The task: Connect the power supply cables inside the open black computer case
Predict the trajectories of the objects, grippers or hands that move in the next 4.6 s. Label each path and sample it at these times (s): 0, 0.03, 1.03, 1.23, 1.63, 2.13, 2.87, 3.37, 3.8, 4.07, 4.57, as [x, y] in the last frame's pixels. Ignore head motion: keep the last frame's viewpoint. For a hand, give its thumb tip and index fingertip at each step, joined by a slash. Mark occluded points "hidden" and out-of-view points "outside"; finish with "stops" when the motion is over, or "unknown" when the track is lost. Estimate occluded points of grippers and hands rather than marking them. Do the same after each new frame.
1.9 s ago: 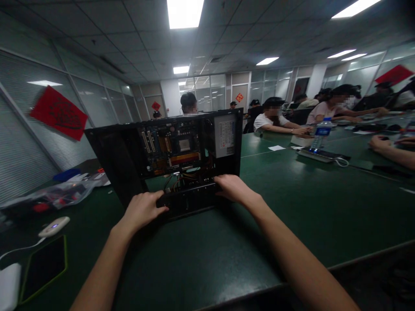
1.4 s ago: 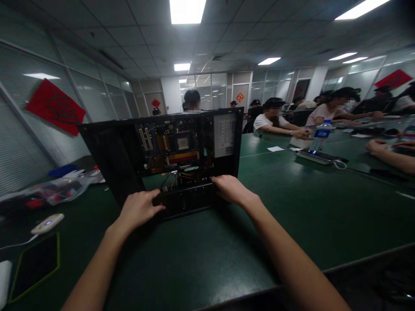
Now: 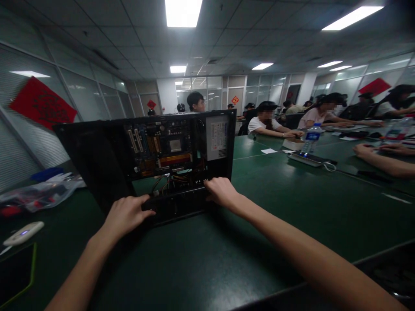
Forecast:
left hand: [152, 210]/[149, 206] [152, 210]/[150, 206] [172, 198]/[159, 200] [171, 197]/[159, 203] [164, 195]/[158, 203] [173, 201]/[159, 202] [175, 204]/[165, 201] [176, 201]/[164, 199] [165, 189]/[162, 200] stops
right hand: [210, 198]/[209, 189] [208, 199]/[209, 189] [186, 195]/[200, 192] [186, 193]/[200, 193] [187, 190]/[201, 193] [185, 200]/[199, 192] [188, 205]/[196, 194] [183, 202]/[194, 193] [169, 199]/[186, 195] [170, 197]/[186, 195] [172, 193]/[185, 195]

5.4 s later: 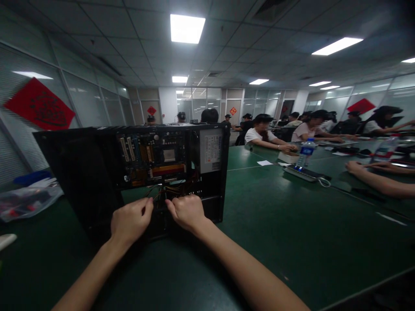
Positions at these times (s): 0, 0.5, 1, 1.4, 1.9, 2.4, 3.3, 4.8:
thin yellow and black power wires: [166, 190] [166, 190] [160, 188] [159, 189] [152, 182] [151, 181] [149, 184] [153, 189]
left hand: [151, 200]/[149, 208] [157, 184]/[150, 195] [147, 177]/[147, 180] [142, 184]/[145, 185] [148, 176]/[147, 180] [140, 169]/[143, 162] unknown
right hand: [167, 202]/[175, 208] [167, 203]/[175, 208] [168, 203]/[176, 208] [170, 197]/[179, 199] [152, 196]/[157, 192] [169, 174]/[168, 175] [157, 180]/[157, 180] [183, 204]/[184, 199]

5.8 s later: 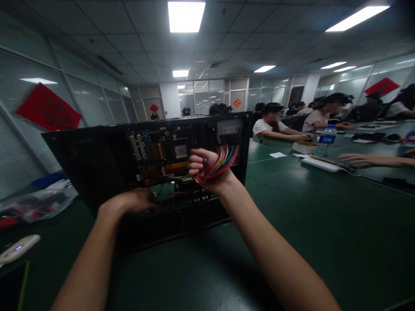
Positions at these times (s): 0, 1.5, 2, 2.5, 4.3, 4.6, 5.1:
multicolored power cable bundle with black connector: [217, 164] [246, 160] [225, 199] [209, 230] [211, 239] [211, 239] [199, 195]
thin yellow and black power wires: [167, 183] [183, 183] hidden hidden hidden hidden hidden
left hand: [156, 205]/[154, 204] [175, 190]/[178, 177] unknown
right hand: [189, 152]/[200, 157] [222, 148]/[234, 155] unknown

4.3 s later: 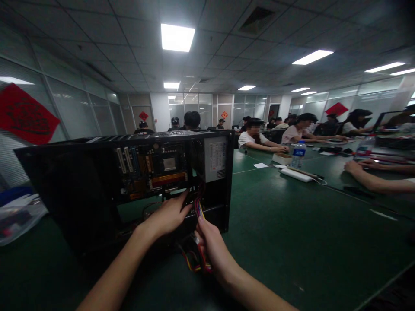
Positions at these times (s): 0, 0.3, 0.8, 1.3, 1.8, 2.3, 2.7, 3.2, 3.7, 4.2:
multicolored power cable bundle with black connector: [200, 257] [199, 258] [188, 211] [191, 209] [194, 216] [184, 207] [179, 209] [170, 200] [178, 199] [175, 198]
left hand: [191, 205]/[193, 191] [190, 209]/[197, 186] [178, 205]/[184, 184] [178, 213]/[184, 188] [178, 240]/[191, 194] [178, 229]/[188, 209] [171, 208]/[176, 208] [160, 196]/[162, 181] [153, 214]/[160, 176] [163, 201]/[167, 170]
right hand: [200, 215]/[200, 233] [195, 209]/[198, 225] [180, 209]/[178, 226] [191, 204]/[189, 224] [192, 199]/[188, 216] [174, 171]/[179, 188] [179, 192]/[180, 203] [168, 188]/[153, 177] [178, 173]/[169, 163] [173, 178]/[163, 167]

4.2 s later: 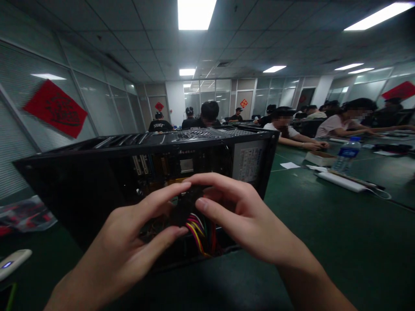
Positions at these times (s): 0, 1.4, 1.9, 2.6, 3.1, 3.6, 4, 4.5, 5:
multicolored power cable bundle with black connector: [200, 233] [192, 225] [185, 211] stops
left hand: [183, 233]/[187, 186] [178, 210]/[180, 185] [168, 196]/[173, 190] [179, 200]/[184, 199] [180, 198]/[184, 197] [180, 199]/[185, 197] [180, 198]/[183, 195] stops
right hand: [197, 205]/[182, 183] [184, 205]/[176, 198] [199, 198]/[197, 195] [201, 200]/[196, 199] [198, 200]/[194, 199] [197, 203]/[194, 199] [198, 204]/[193, 199] [195, 204]/[191, 199] [193, 205]/[190, 201]

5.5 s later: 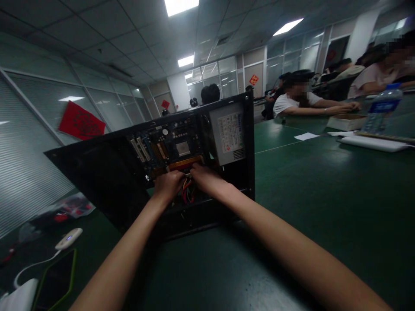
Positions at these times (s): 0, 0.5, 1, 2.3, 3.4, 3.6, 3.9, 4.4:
left hand: [184, 179]/[184, 179] [185, 180]/[183, 182] [184, 181]/[185, 180] [185, 178]/[186, 184] [185, 178]/[186, 181] [184, 178]/[186, 178] [178, 176]/[181, 176] [168, 219]/[159, 215]
right hand: [197, 177]/[193, 178] [195, 176]/[194, 176] [195, 175]/[195, 175] [194, 173]/[194, 174] [194, 172]/[193, 173] [193, 172]/[193, 174] [196, 177]/[196, 174] [202, 209]/[217, 197]

